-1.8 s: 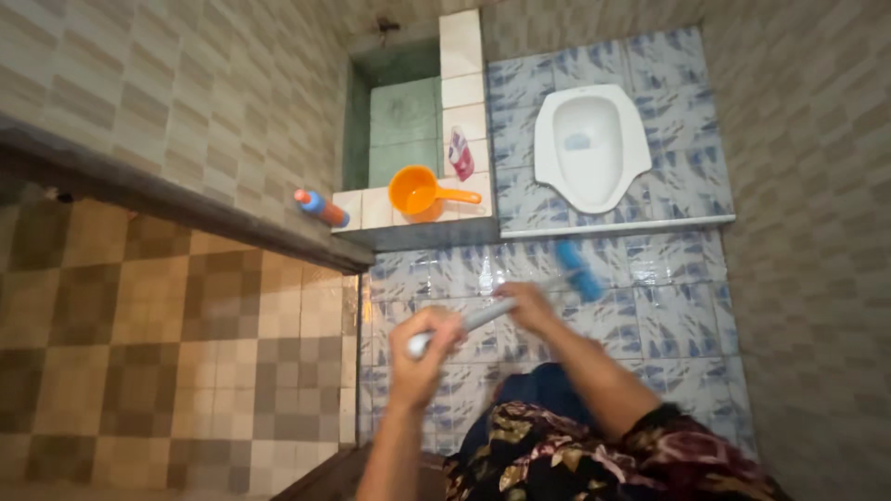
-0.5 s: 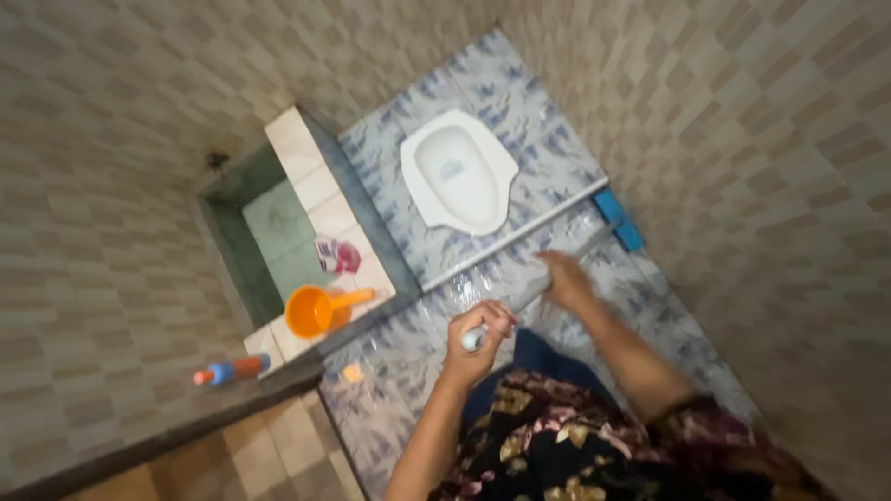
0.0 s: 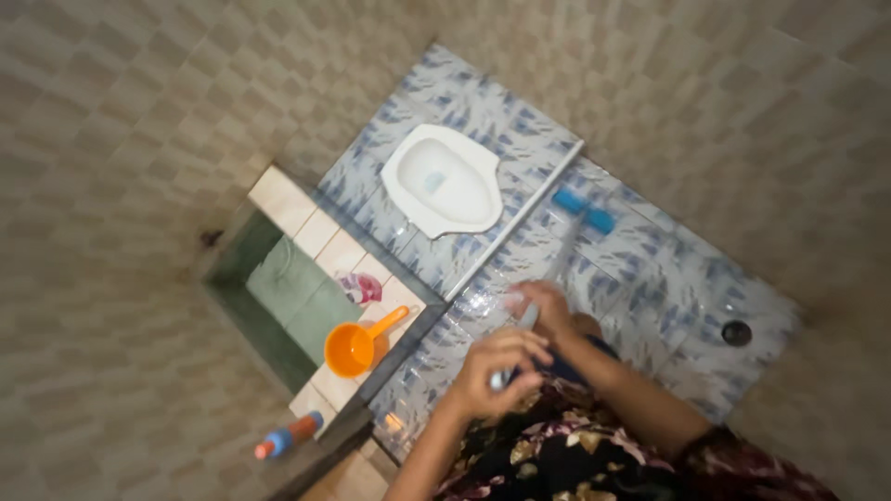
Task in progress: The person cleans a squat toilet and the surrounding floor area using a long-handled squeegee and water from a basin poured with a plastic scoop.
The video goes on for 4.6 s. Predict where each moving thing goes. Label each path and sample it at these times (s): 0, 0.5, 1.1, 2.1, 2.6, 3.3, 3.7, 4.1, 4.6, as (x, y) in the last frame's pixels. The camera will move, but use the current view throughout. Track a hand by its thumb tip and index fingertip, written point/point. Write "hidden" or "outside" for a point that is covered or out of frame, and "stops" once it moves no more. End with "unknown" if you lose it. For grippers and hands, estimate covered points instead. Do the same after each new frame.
long-handled squeegee with blue head: (555, 273) (576, 304) (673, 362) (694, 374) (748, 385) (781, 418) (703, 394) (654, 346) (576, 401)
left hand: (540, 383)/(525, 386) (563, 403)/(539, 398) (671, 477)/(630, 474) outside/(681, 496) outside/(704, 496) outside outside outside outside
right hand: (511, 305)/(513, 288) (559, 310)/(542, 306) (616, 362)/(610, 353) (629, 380)/(626, 367) (671, 378)/(670, 362) (688, 408)/(686, 391) (625, 399)/(619, 381) (604, 373)/(596, 361) (548, 416)/(537, 410)

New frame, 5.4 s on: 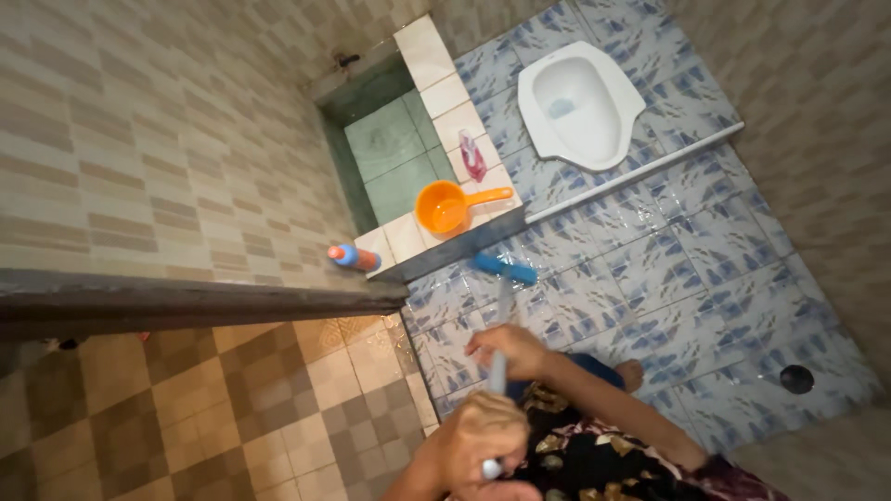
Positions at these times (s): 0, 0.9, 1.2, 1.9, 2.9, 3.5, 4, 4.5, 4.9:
long-handled squeegee with blue head: (503, 320) (487, 311) (428, 327) (498, 343) (625, 330) (681, 291) (751, 244) (806, 215) (758, 196)
left hand: (536, 490)/(500, 461) (443, 455)/(417, 437) outside/(372, 473) outside/(445, 461) (575, 434)/(546, 423) (695, 422)/(653, 404) (787, 355)/(738, 333) (804, 278)/(763, 287) (789, 297)/(735, 293)
right hand: (480, 358)/(471, 352) (471, 335)/(469, 330) (421, 360)/(423, 352) (471, 357)/(472, 352) (581, 336)/(576, 329) (629, 307)/(625, 304) (678, 271)/(666, 270) (712, 247)/(705, 243) (691, 231)/(681, 229)

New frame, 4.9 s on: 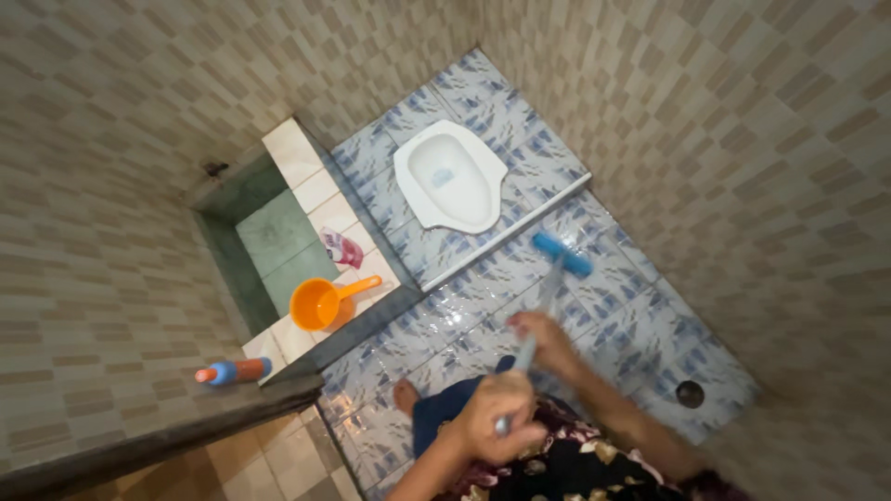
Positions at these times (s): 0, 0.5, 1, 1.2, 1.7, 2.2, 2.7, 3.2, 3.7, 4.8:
long-handled squeegee with blue head: (543, 303) (478, 347) (548, 308) (507, 341) (574, 322) (621, 414) (691, 425) (740, 438) (773, 469) (741, 408)
left hand: (543, 431)/(506, 428) outside/(450, 481) (519, 413)/(491, 421) (475, 487)/(443, 471) (569, 452)/(530, 443) outside outside outside outside outside
right hand: (517, 327)/(510, 324) (456, 374)/(452, 367) (520, 330)/(514, 322) (474, 377)/(470, 367) (541, 344)/(532, 335) (569, 411)/(564, 400) (618, 411)/(652, 401) (685, 414)/(679, 410) (719, 443)/(707, 425) (671, 394)/(671, 387)

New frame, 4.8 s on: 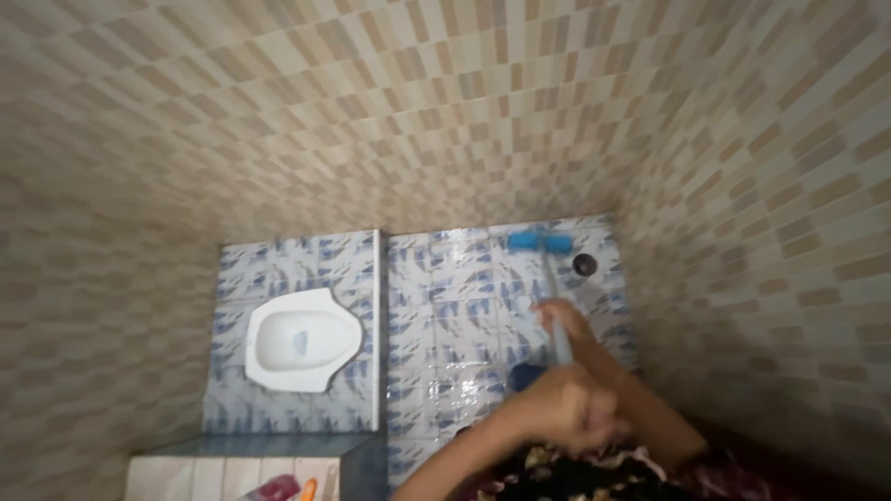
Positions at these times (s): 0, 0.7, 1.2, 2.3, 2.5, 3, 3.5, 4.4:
long-handled squeegee with blue head: (551, 292) (535, 318) (509, 387) (537, 461) (542, 489) outside outside outside
left hand: (625, 430)/(586, 419) (590, 462)/(559, 459) outside outside outside outside outside outside
right hand: (545, 320)/(541, 316) (527, 344)/(522, 339) (499, 401)/(499, 391) (530, 440)/(518, 444) (528, 482)/(526, 472) outside/(543, 500) outside outside

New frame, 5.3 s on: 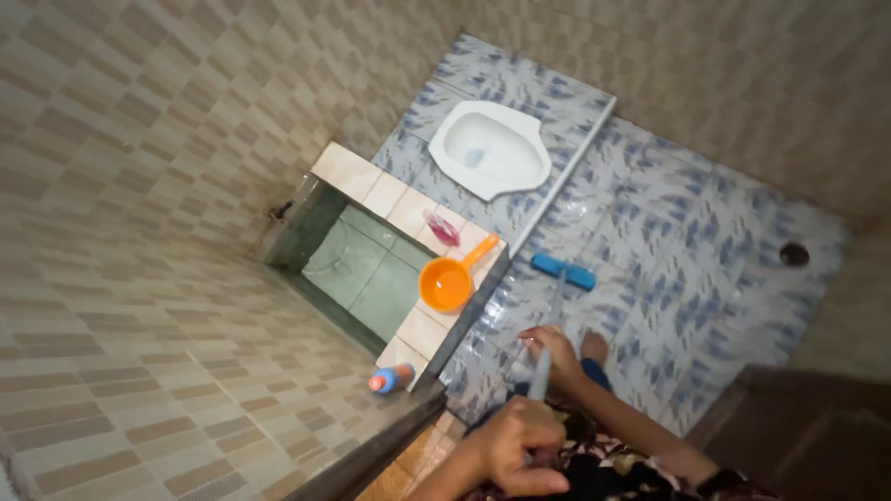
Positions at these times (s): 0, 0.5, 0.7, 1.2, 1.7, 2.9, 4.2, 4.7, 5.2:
long-handled squeegee with blue head: (553, 323) (550, 261) (535, 265) (468, 266) (418, 247) (488, 254) (494, 252) (504, 264) (491, 262)
orange plastic scoop: (448, 283) (448, 283) (495, 281) (424, 252) (409, 228) (288, 266) (348, 242) (286, 262) (407, 253)
left hand: (563, 491)/(526, 463) (464, 345)/(497, 340) (441, 361)/(473, 353) (403, 357)/(426, 344) (383, 299)/(397, 297) (472, 319)/(483, 320) (476, 299)/(487, 304) (487, 320)/(497, 324) (480, 310)/(485, 318)
right hand: (529, 349)/(524, 342) (575, 278)/(543, 270) (537, 265)/(519, 251) (458, 252)/(441, 239) (431, 240)/(419, 231) (325, 241)/(317, 243) (391, 227)/(392, 231) (326, 238)/(318, 238) (442, 263)/(443, 262)

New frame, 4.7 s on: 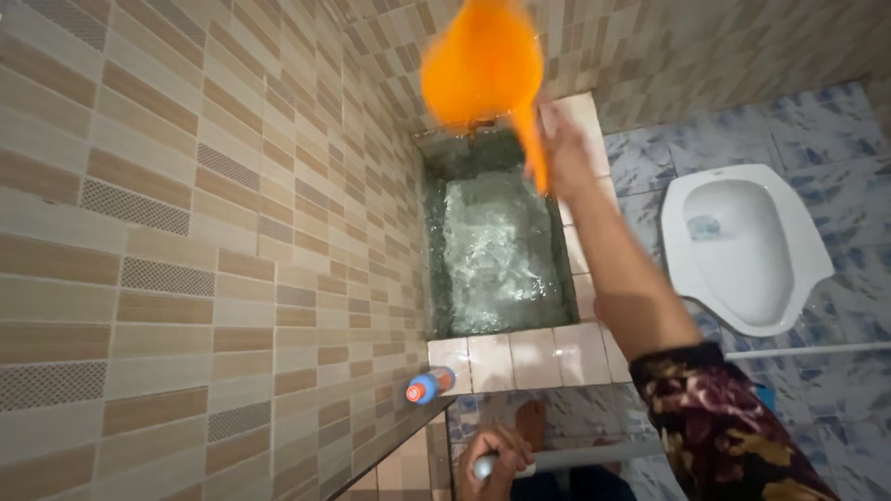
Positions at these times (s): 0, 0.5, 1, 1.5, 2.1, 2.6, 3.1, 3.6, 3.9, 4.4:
long-handled squeegee with blue head: (601, 454) (598, 424) (599, 397) (604, 481) outside outside outside outside outside outside
orange plastic scoop: (484, 72) (561, 216) (507, 220) (516, 306) (633, 401) (632, 444) (608, 425) (563, 390) (545, 395) (708, 447)
left hand: (511, 451)/(510, 458) (521, 430)/(512, 432) (521, 411)/(513, 411) (505, 437)/(507, 437) (481, 492)/(476, 493) (421, 495)/(421, 495) outside outside outside outside
right hand: (545, 118)/(540, 99) (563, 254)/(564, 254) (534, 250)/(537, 235) (550, 352)/(552, 328) (669, 453)/(671, 423) (654, 494)/(658, 463) (634, 459)/(629, 428) (584, 420)/(579, 398) (573, 429)/(568, 401) (715, 477)/(712, 456)

